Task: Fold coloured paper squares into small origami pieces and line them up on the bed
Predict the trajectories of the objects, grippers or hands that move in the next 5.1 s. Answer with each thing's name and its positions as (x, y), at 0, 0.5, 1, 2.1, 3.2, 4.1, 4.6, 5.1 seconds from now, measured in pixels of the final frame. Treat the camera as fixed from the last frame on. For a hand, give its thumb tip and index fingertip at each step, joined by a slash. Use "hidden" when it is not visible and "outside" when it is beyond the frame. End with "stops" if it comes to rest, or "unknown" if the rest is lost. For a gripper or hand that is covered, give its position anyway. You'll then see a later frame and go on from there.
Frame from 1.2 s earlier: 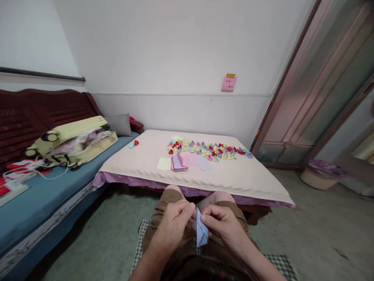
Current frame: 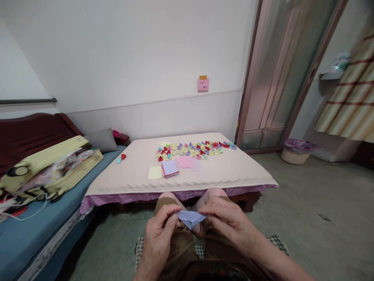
lavender origami paper: (192, 219) (192, 219) (195, 232) (194, 220) (195, 213) (196, 216) (193, 209) (191, 207)
left hand: (177, 214)/(181, 211) (179, 216)/(186, 215) (188, 221)/(191, 205) (190, 218)/(191, 209) (193, 223)/(193, 224) (196, 218)/(192, 225) (187, 211)/(185, 210) (188, 222)/(192, 217)
right hand: (208, 215)/(198, 217) (208, 222)/(204, 230) (198, 219)/(197, 222) (197, 214)/(202, 216) (201, 219)/(204, 214) (193, 217)/(200, 223) (198, 208)/(194, 205) (193, 208)/(193, 204)

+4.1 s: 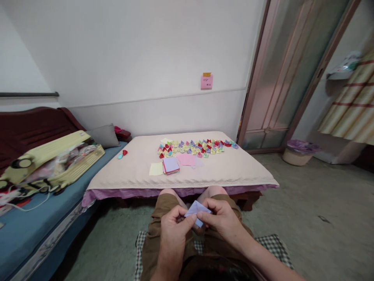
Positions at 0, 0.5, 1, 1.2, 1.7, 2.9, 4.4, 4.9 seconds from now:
lavender origami paper: (198, 212) (194, 205) (192, 203) (186, 201) (193, 207) (195, 214) (196, 214) (193, 214)
left hand: (197, 214)/(193, 221) (188, 206)/(186, 206) (188, 217)/(193, 213) (184, 205)/(183, 208) (192, 207)/(191, 206) (189, 217)/(185, 218) (195, 217)/(201, 222) (190, 214)/(197, 221)
right hand: (195, 212)/(201, 219) (199, 205)/(196, 201) (195, 204)/(195, 200) (201, 199)/(201, 197) (197, 204)/(196, 202) (206, 223)/(202, 234) (205, 219)/(201, 220) (206, 219)/(204, 219)

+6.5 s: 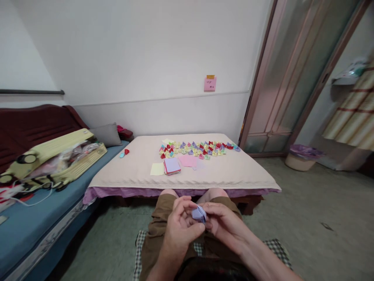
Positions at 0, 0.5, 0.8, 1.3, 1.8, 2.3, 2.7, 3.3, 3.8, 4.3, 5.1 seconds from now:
lavender origami paper: (199, 214) (196, 210) (194, 209) (191, 208) (194, 206) (195, 213) (196, 213) (196, 222) (196, 221) (196, 220) (194, 217)
left hand: (204, 226)/(197, 209) (194, 216)/(197, 210) (189, 212)/(193, 211) (185, 208)/(188, 213) (193, 214)/(199, 217) (190, 212)/(186, 209) (192, 214)/(189, 205) (188, 218)/(189, 204) (189, 215)/(188, 202) (190, 219)/(191, 205) (192, 213)/(189, 202)
right hand: (201, 211)/(200, 212) (199, 206)/(200, 210) (197, 205)/(200, 212) (192, 211)/(190, 210) (197, 211)/(197, 212) (199, 213)/(197, 212) (200, 212)/(199, 212) (199, 220)/(197, 219) (197, 217)/(195, 219) (199, 212)/(195, 216) (200, 213)/(195, 208)

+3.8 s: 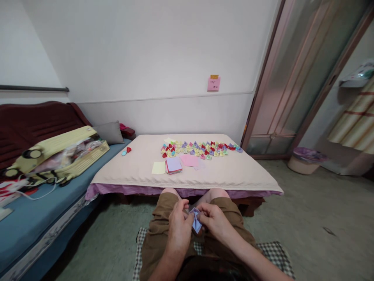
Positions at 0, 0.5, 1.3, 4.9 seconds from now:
right hand: (198, 216)/(195, 218) (200, 211)/(196, 215) (201, 212)/(197, 207) (195, 160)/(197, 159)

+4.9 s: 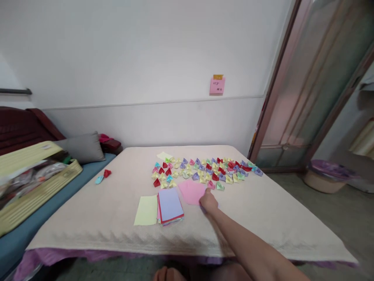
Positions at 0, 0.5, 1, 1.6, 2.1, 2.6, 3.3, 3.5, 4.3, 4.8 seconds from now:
pink paper sheet: (197, 193) (198, 224) outside hidden hidden hidden hidden hidden hidden hidden
right hand: (201, 194)/(203, 191) (206, 222)/(201, 219) outside unknown

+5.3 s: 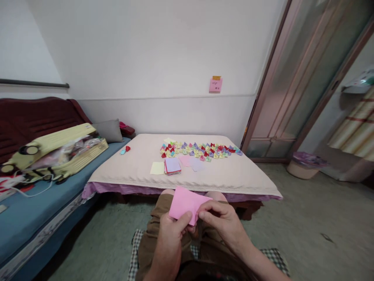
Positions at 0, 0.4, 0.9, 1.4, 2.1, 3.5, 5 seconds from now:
pink paper sheet: (188, 205) (191, 205) (190, 205) (191, 206) (191, 205) (195, 208) (196, 201)
left hand: (194, 210)/(195, 211) (196, 212)/(194, 210) (198, 214)/(195, 207) (200, 215)/(195, 207) (198, 212)/(191, 209) (185, 210)/(181, 198) (192, 216)/(193, 208)
right hand: (199, 211)/(198, 217) (203, 212)/(204, 218) (200, 205)/(207, 212) (200, 205)/(207, 212) (198, 211)/(200, 189) (201, 223)/(202, 194) (201, 208)/(207, 218)

